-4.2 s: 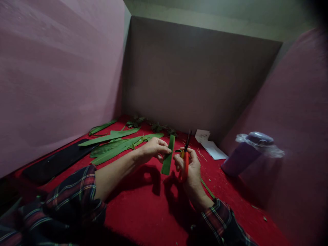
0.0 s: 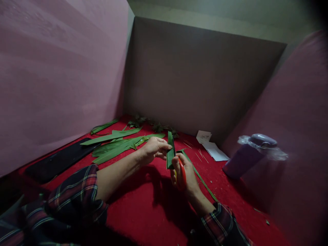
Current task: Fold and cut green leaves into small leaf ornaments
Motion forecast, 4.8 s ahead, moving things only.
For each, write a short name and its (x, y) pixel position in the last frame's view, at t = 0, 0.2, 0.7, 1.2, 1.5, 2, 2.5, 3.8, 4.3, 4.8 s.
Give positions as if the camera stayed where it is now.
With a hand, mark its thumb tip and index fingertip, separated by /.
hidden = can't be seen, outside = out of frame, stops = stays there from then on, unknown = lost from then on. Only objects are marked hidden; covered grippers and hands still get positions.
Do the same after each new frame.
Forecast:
scissors with red and yellow handles: (178, 165) (178, 165) (178, 165) (179, 163) (179, 163) (179, 163) (179, 163) (180, 164) (181, 164) (182, 158)
right hand: (174, 156)/(173, 161) (174, 156)/(173, 161) (173, 157)/(173, 162) (174, 158)/(172, 162) (174, 158)/(173, 163) (174, 157)/(173, 162) (173, 158)/(173, 162) (174, 157)/(172, 161) (176, 156)/(173, 162) (177, 155)/(181, 154)

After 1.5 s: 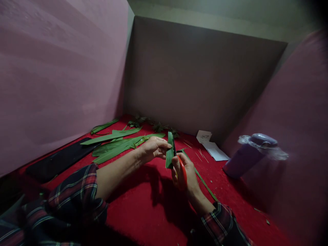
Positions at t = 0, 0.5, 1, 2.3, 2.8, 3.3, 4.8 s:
scissors with red and yellow handles: (179, 163) (179, 163) (179, 162) (180, 164) (181, 163) (182, 158) (170, 169)
left hand: (173, 146)/(168, 148) (172, 147)/(167, 148) (173, 147)/(167, 148) (173, 148)/(168, 150) (175, 151)/(169, 152) (169, 142)/(164, 143) (175, 156)/(172, 155)
right hand: (174, 157)/(173, 162) (174, 157)/(173, 161) (172, 157)/(173, 161) (174, 157)/(172, 161) (175, 156)/(173, 161) (177, 155)/(181, 154) (176, 158)/(173, 160)

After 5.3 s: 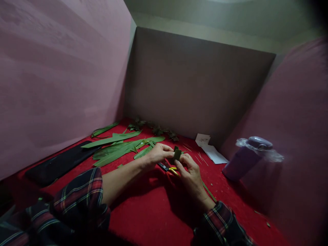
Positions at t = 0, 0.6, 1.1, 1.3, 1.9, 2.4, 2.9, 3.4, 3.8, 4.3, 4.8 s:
left hand: (180, 155)/(177, 158) (181, 153)/(179, 162) (182, 156)/(177, 160) (178, 150)/(174, 154) (179, 152)/(180, 155) (179, 151)/(179, 153) (177, 157)/(180, 156) (177, 161)/(177, 160) (181, 158)/(178, 157) (179, 146)/(176, 159) (181, 151)/(174, 155)
right hand: (176, 161)/(176, 166) (177, 160)/(179, 169) (176, 160)/(178, 167) (182, 156)/(178, 159) (178, 158)/(178, 164) (180, 158)/(180, 164) (177, 161)/(177, 165) (183, 155)/(182, 160) (182, 156)/(181, 159) (188, 160)/(183, 158) (189, 156)/(181, 159)

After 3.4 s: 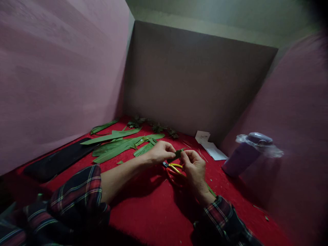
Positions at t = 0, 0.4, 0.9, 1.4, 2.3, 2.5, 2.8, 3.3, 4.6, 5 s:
scissors with red and yellow handles: (173, 169) (173, 169) (173, 169) (173, 169) (173, 169) (173, 169) (169, 168) (178, 155) (180, 159) (180, 160)
short green leaf strip: (178, 154) (178, 152) (179, 150) (176, 146) (177, 153) (175, 154) (167, 145) (163, 141) (167, 145) (167, 146)
left hand: (177, 156)/(176, 156) (181, 154)/(178, 153) (179, 142)/(175, 155) (180, 146)/(173, 151) (180, 152)/(179, 149) (178, 149)/(175, 149) (171, 139)/(168, 140) (166, 135)/(162, 136) (170, 140)/(169, 140) (171, 141)/(169, 141)
right hand: (183, 151)/(182, 156) (182, 152)/(180, 155) (188, 155)/(182, 154) (189, 152)/(181, 155) (177, 155)/(176, 159) (180, 154)/(176, 158) (175, 170)/(175, 169) (178, 159)/(179, 150) (175, 157)/(172, 158) (176, 156)/(173, 157)

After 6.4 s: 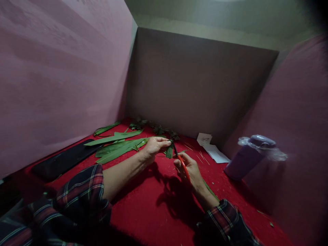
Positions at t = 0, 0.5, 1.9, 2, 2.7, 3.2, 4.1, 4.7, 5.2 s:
scissors with red and yellow handles: (180, 161) (184, 160) (171, 167) stops
short green leaf strip: (170, 148) (170, 148) (174, 153) (175, 155) (174, 152) (176, 153) (175, 156) (175, 156) (176, 152)
left hand: (173, 142)/(170, 143) (173, 141)/(170, 142) (175, 145)/(175, 148) (176, 146)/(175, 149) (176, 149)/(177, 148) (173, 154)/(175, 151) (176, 155)/(175, 158) (175, 158)/(174, 158) (175, 154)/(174, 152)
right hand: (174, 160)/(174, 160) (177, 156)/(177, 159) (177, 155)/(174, 155) (177, 156)/(174, 158) (183, 157)/(181, 156) (192, 151)/(188, 149) (185, 153)/(187, 151) (185, 153)/(187, 152) (186, 157)/(185, 146)

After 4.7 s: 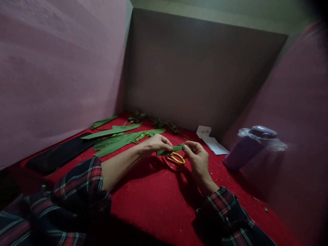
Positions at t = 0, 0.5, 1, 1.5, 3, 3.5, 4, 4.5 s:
left hand: (174, 149)/(174, 150) (174, 145)/(173, 144) (177, 145)/(176, 145) (177, 146)/(174, 147) (179, 148)/(176, 147) (178, 144)/(175, 145) (177, 141)/(173, 142) (178, 140)/(176, 141)
right hand: (185, 145)/(186, 144) (186, 149)/(184, 137) (179, 150)/(177, 149) (177, 150)/(173, 153) (178, 148)/(174, 154) (175, 150)/(174, 155) (170, 153)/(172, 150) (177, 150)/(175, 155)

